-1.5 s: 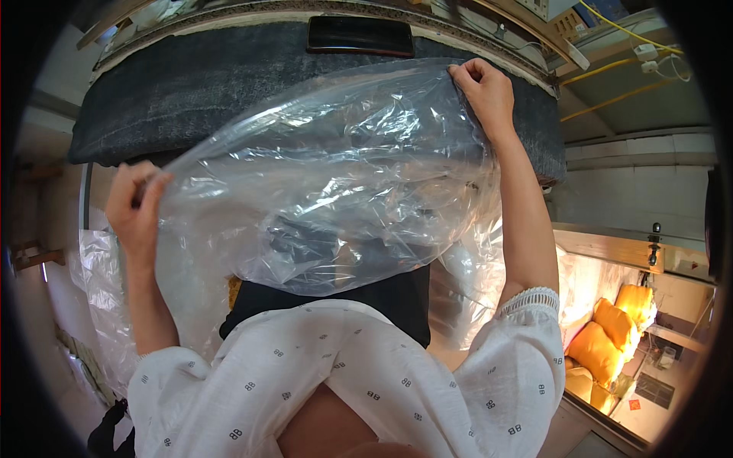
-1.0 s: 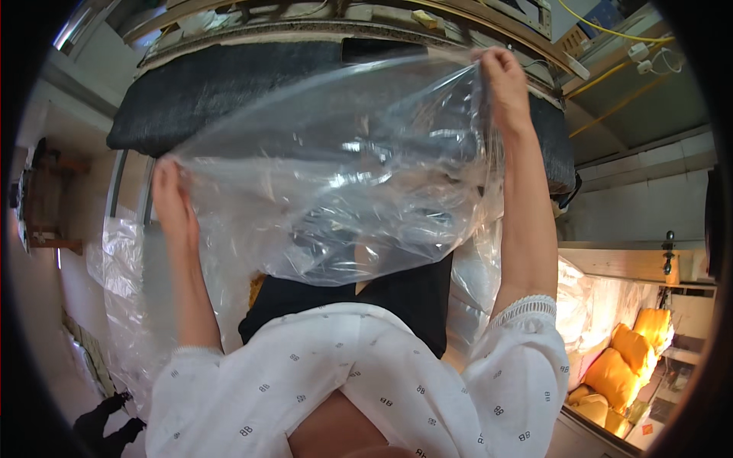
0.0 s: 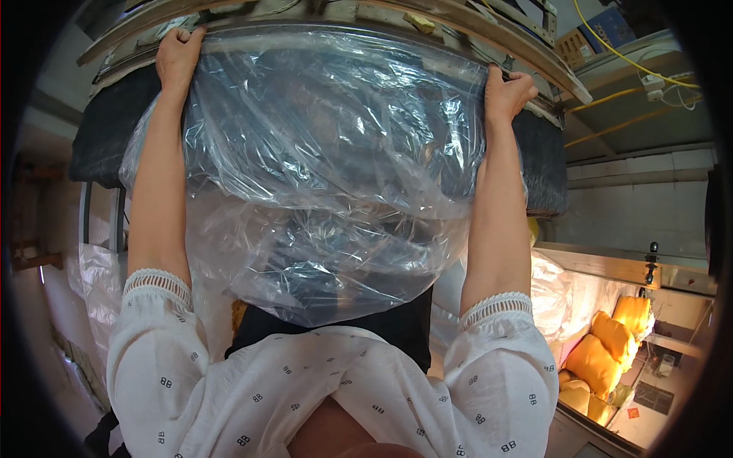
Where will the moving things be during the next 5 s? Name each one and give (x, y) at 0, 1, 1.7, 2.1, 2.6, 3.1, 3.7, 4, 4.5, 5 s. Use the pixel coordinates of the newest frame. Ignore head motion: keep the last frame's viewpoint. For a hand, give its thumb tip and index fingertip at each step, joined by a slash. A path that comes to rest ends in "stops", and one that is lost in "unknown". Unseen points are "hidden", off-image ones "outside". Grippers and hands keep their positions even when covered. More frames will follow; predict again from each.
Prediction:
large clear plastic bag: (334, 166) (326, 222) (307, 303) (287, 313) (264, 306) (261, 349) (429, 212) (381, 211) (384, 196) (337, 189)
left hand: (202, 27)/(186, 41) (113, 150)/(106, 135) (448, 273)/(455, 266) (417, 300)/(430, 288) (372, 315)/(385, 313) unknown
right hand: (496, 68)/(513, 76) (510, 186)/(499, 191) (447, 310)/(429, 302) (428, 316)/(408, 298) (370, 339)/(363, 322) (479, 201)/(471, 198) (618, 184)/(635, 167) (558, 167)/(565, 151) (558, 160)/(564, 148) (561, 144)/(566, 142)

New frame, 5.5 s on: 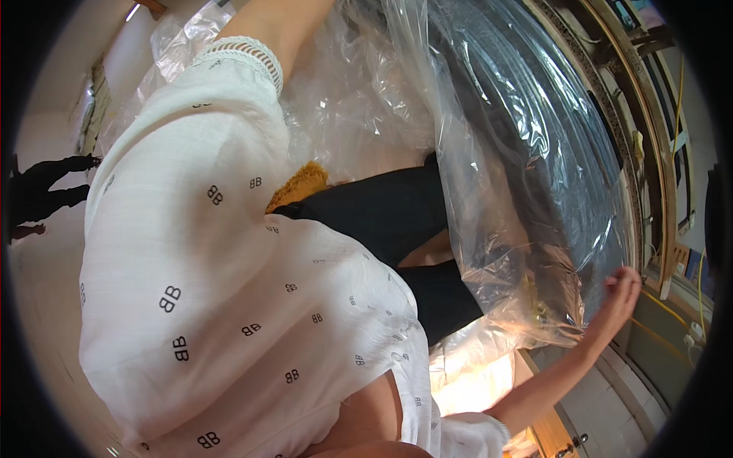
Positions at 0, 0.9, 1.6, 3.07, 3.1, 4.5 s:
large clear plastic bag: (515, 183) (523, 204) (485, 169) (552, 217) (546, 204) (517, 155)
right hand: (620, 280)/(615, 275) (562, 326)/(564, 306) (530, 296)/(515, 299) (634, 374)/(636, 379) (626, 347)/(628, 352) (653, 293)/(655, 284)

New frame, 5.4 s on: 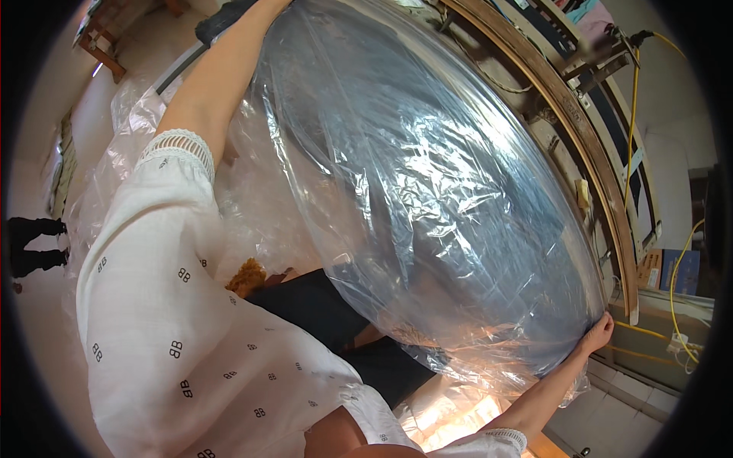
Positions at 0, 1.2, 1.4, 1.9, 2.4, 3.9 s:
large clear plastic bag: (418, 200) (425, 238) (468, 302) (470, 331) (421, 282) (472, 238)
left hand: outside outside (385, 90)/(390, 78) (344, 160)/(336, 161) (167, 113)/(167, 112) outside
right hand: (608, 312)/(606, 313) (559, 345)/(573, 339) (556, 351)/(572, 345) (562, 338)/(582, 332) (554, 326)/(564, 314) (600, 286)/(603, 296)

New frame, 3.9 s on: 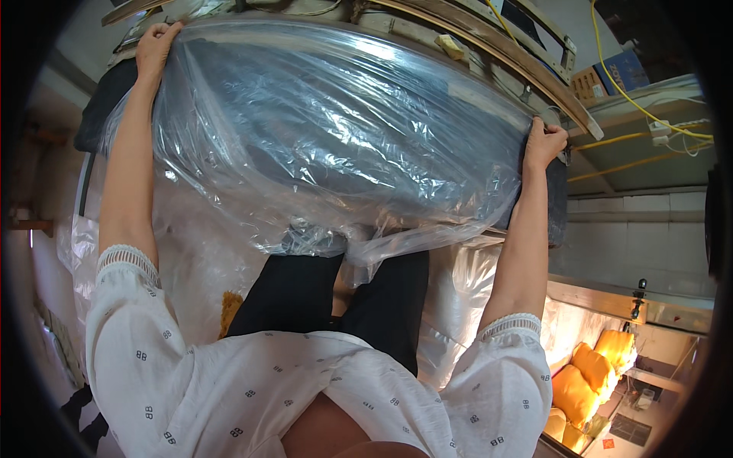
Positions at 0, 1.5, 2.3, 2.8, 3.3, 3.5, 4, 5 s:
large clear plastic bag: (338, 143) (364, 193) (177, 312) (183, 289) hidden hidden hidden hidden
left hand: (179, 25)/(172, 31) (264, 226)/(267, 210) (78, 404)/(72, 406) (234, 226)/(214, 206) (261, 308)/(254, 295) (211, 356)/(204, 344) (225, 241)/(223, 227) (194, 296)/(193, 298)
right hand: (538, 118)/(549, 126) (560, 147)/(555, 147) (564, 157)/(559, 155) (600, 242)/(602, 241) (597, 222)/(596, 224) (595, 208)/(593, 210) (585, 240)/(588, 237) (504, 269)/(501, 269)

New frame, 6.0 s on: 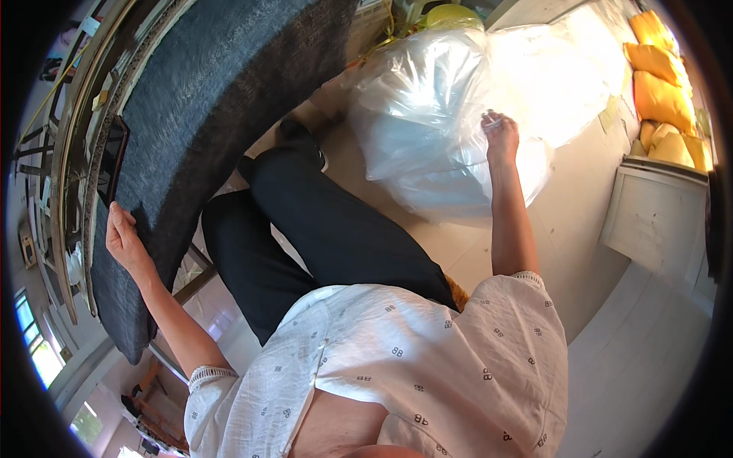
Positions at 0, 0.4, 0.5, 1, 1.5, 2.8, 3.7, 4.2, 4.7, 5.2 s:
clear plastic sheet: (470, 114) (513, 133) (516, 147) (318, 162) (225, 241) (204, 265) (245, 161) (220, 221) (193, 224) (223, 157)
left hand: (115, 207)/(129, 215) (331, 186)/(311, 135) (391, 214)/(377, 131) (291, 257)/(311, 245) (138, 370)/(133, 371) (110, 295)/(103, 299) (119, 303)/(114, 306) (105, 276)/(104, 286) (102, 285)/(96, 290) (223, 370)/(225, 372)
right hand: (503, 117)/(500, 112) (425, 129)/(419, 131) (395, 151)/(388, 154) unknown

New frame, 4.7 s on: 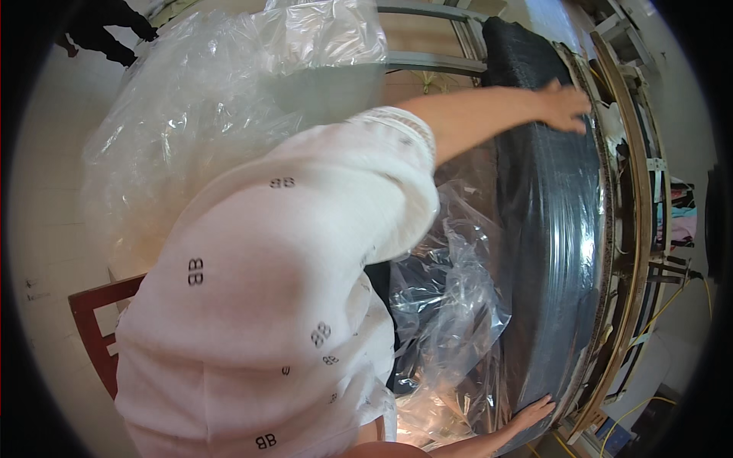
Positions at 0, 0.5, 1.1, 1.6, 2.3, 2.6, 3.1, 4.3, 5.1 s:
clear plastic sheet: (504, 281) (501, 286) (541, 283) (541, 283) (541, 283) (541, 283) (541, 283) hidden hidden
clear plastic sheet: (326, 52) (332, 55) (315, 36) (294, 89) (378, 146) (450, 212) (482, 417) (508, 360) (526, 304)
left hand: (580, 132)/(583, 107) (355, 64)/(349, 61) (373, 76)/(377, 80) (421, 232)/(431, 221) (435, 148)/(447, 140) (426, 434)/(433, 433) (547, 397)/(537, 397) (596, 106)/(593, 107) (556, 121)/(554, 112)
right hand: (549, 397)/(555, 404) (549, 401)/(556, 408) (601, 351)/(610, 332) (499, 185)/(492, 168) (470, 330)/(452, 308) (459, 217)/(465, 194) (399, 446)/(397, 439) (501, 457)/(500, 454) (516, 431)/(508, 440)

